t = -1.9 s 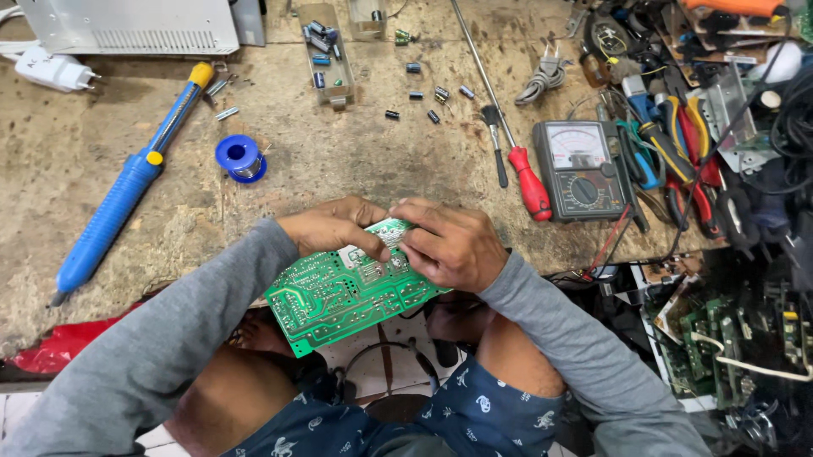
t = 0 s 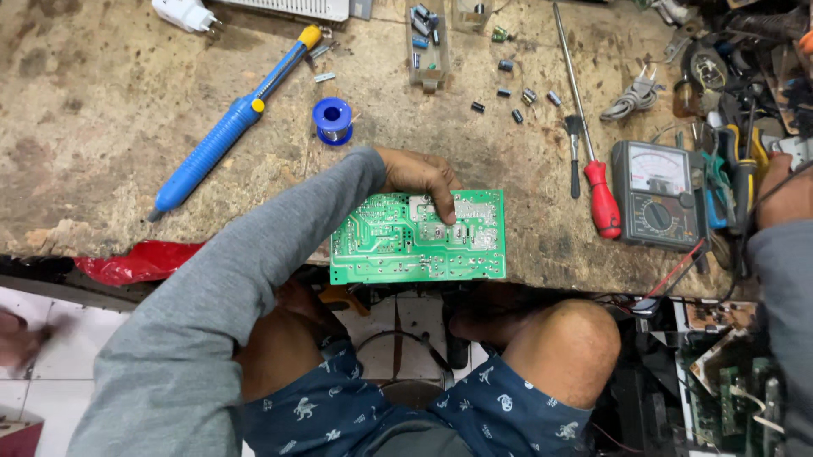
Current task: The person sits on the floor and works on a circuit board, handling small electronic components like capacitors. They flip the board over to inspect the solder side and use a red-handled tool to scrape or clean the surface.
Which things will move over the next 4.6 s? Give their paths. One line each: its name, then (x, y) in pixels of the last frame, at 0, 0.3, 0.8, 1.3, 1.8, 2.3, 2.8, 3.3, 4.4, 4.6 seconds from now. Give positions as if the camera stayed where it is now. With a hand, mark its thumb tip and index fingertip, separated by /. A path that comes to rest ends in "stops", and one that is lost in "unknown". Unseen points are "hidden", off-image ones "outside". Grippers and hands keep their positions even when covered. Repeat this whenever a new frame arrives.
red utility knife: hidden (778, 169) (789, 207) (804, 259) (534, 232) (551, 214) (551, 219) (553, 216) (553, 219) (567, 219)
right hand: (778, 147)/(778, 171) (772, 172)/(781, 179) unknown

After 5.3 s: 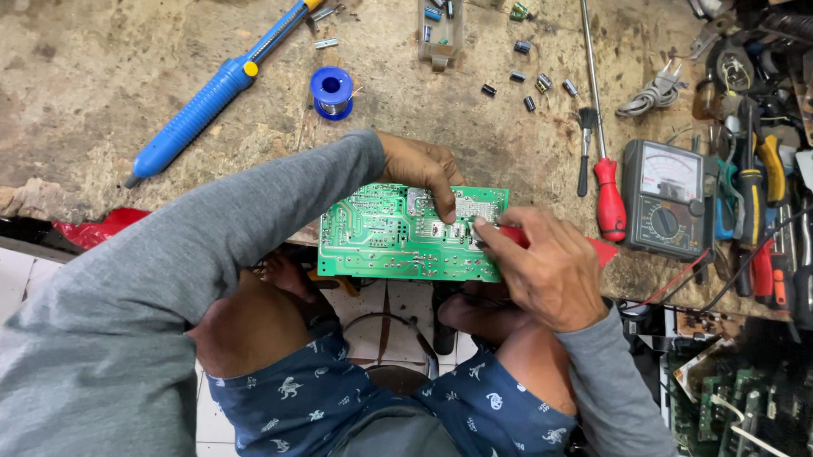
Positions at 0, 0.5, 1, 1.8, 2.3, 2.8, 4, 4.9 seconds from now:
red utility knife: (540, 241) (540, 238) (536, 238) (532, 241) (535, 248) (499, 225) (487, 218) (484, 219)
right hand: (490, 244)/(478, 226) (485, 240)/(476, 223) (485, 238)/(476, 223) (481, 236)/(476, 219) (495, 237)/(485, 218) (491, 221)/(482, 216) (487, 215)/(480, 213) (487, 214)/(480, 215)

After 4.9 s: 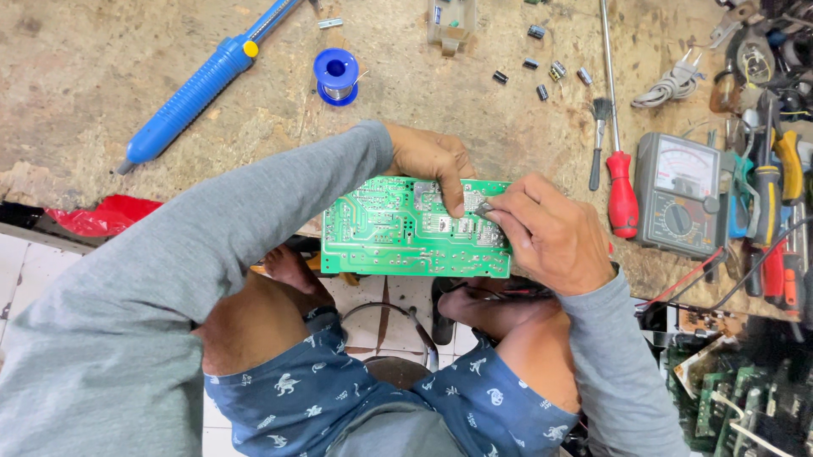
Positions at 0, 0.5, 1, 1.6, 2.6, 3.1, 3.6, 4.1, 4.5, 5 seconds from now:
green and beige circuit board: (417, 226) (415, 229) (413, 235) (416, 233) (419, 232) (424, 181) (416, 131) (432, 153) (433, 136) (432, 133)
red utility knife: (493, 212) (490, 228) (555, 296) (583, 296) (581, 295) (655, 237) (622, 177) (632, 187) (641, 195) (654, 208)
left hand: (461, 226)/(462, 217) (459, 230)/(461, 220) (458, 235)/(457, 225) (462, 232)/(456, 222) (467, 234)/(462, 222) (474, 179)/(468, 167) (476, 144)/(473, 139) (494, 174)/(495, 169) (480, 189)/(497, 140) (464, 191)/(458, 120)
right hand: (496, 208)/(489, 208) (495, 215)/(487, 213) (494, 223)/(488, 224) (499, 232)/(492, 231) (496, 219)/(495, 218) (557, 178)/(562, 164) (546, 173)/(563, 154) (545, 166)/(552, 141) (540, 175)/(543, 146) (548, 94)/(550, 82)

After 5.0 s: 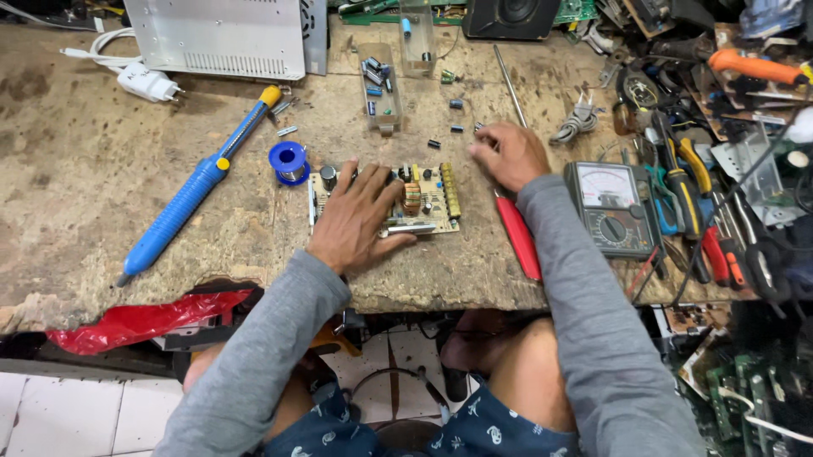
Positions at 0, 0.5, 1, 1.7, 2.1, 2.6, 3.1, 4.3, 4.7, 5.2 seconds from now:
small dark capacitor: (480, 143) (544, 118) (517, 130) (467, 160) (430, 184) (425, 189) (447, 135) stops
small black and silver capacitor: (481, 129) (481, 129) (481, 129) (481, 129) (481, 129) (481, 129) hidden (470, 175) (436, 192) (437, 191)
left hand: (419, 243)/(402, 187) (416, 241)/(404, 184) (416, 242)/(402, 186) (418, 224)/(404, 177) (428, 178)/(429, 165) (424, 188)/(428, 175) (400, 191)/(401, 181) (412, 195)/(418, 182) (433, 192)/(428, 173) (433, 190)/(433, 177)
right hand: (476, 151)/(476, 141) (541, 121)/(539, 110) (510, 140)/(515, 117) (462, 174)/(459, 149) (429, 196)/(424, 178) (422, 200)/(416, 177) (456, 142)/(453, 128) (470, 185)/(473, 161) (438, 204)/(436, 178) (435, 201)/(437, 172)

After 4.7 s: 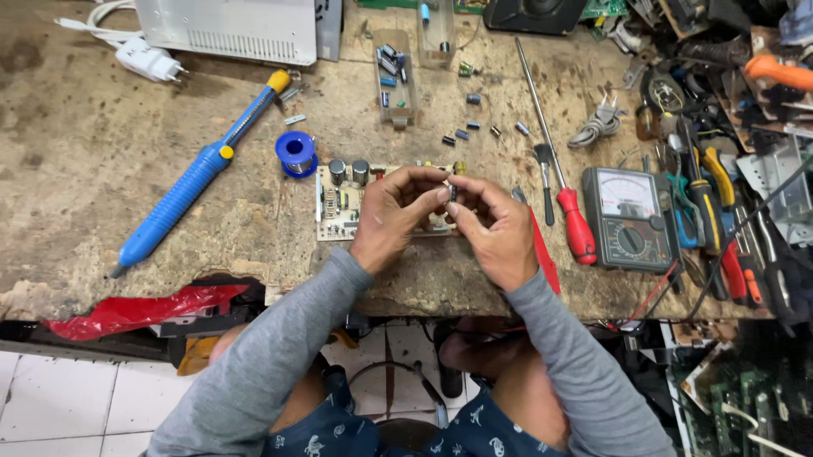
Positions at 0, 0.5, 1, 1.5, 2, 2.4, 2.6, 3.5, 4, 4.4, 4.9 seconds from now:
small black and silver capacitor: (451, 193) (453, 192) (452, 193) (450, 193) (450, 193) (452, 194) (454, 197) (450, 186) (459, 182) (472, 189) (453, 199)
left hand: (447, 192)/(443, 172) (448, 191)/(448, 176) (446, 195)/(445, 182) (446, 195)/(446, 183) (446, 194)/(444, 183) (448, 196)/(447, 185) (449, 196)/(447, 186) (445, 182)/(447, 170) (450, 181)/(443, 158) (444, 195)/(449, 164) (415, 247)/(406, 169)
right hand: (452, 205)/(451, 178) (449, 203)/(453, 172) (446, 204)/(453, 176) (446, 204)/(452, 178) (442, 206)/(450, 179) (474, 184)/(463, 172) (460, 187)/(456, 182) (458, 190)/(452, 196) (468, 188)/(463, 158) (474, 188)/(473, 177) (457, 194)/(452, 195)

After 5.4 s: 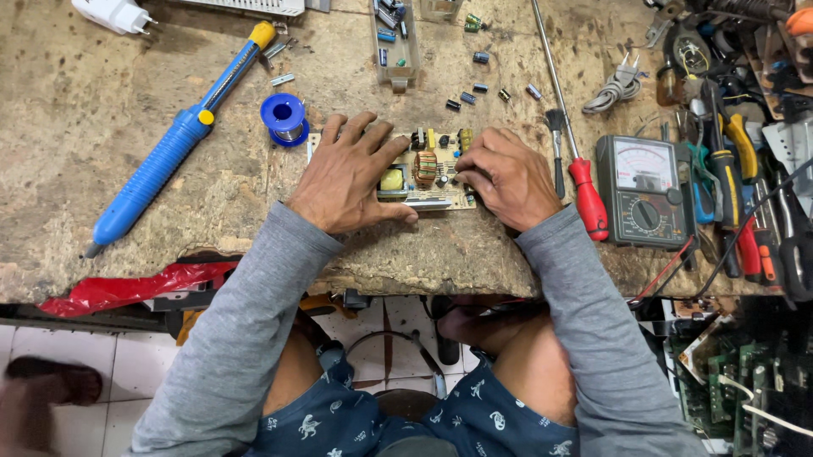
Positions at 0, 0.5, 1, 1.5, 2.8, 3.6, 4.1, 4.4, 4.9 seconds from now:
right hand: (458, 170)/(460, 170) (457, 171)/(460, 171) (459, 170)/(456, 171) (477, 170)/(473, 159) (480, 177)/(479, 166) (469, 174)/(465, 167) (460, 173)/(456, 169) stops

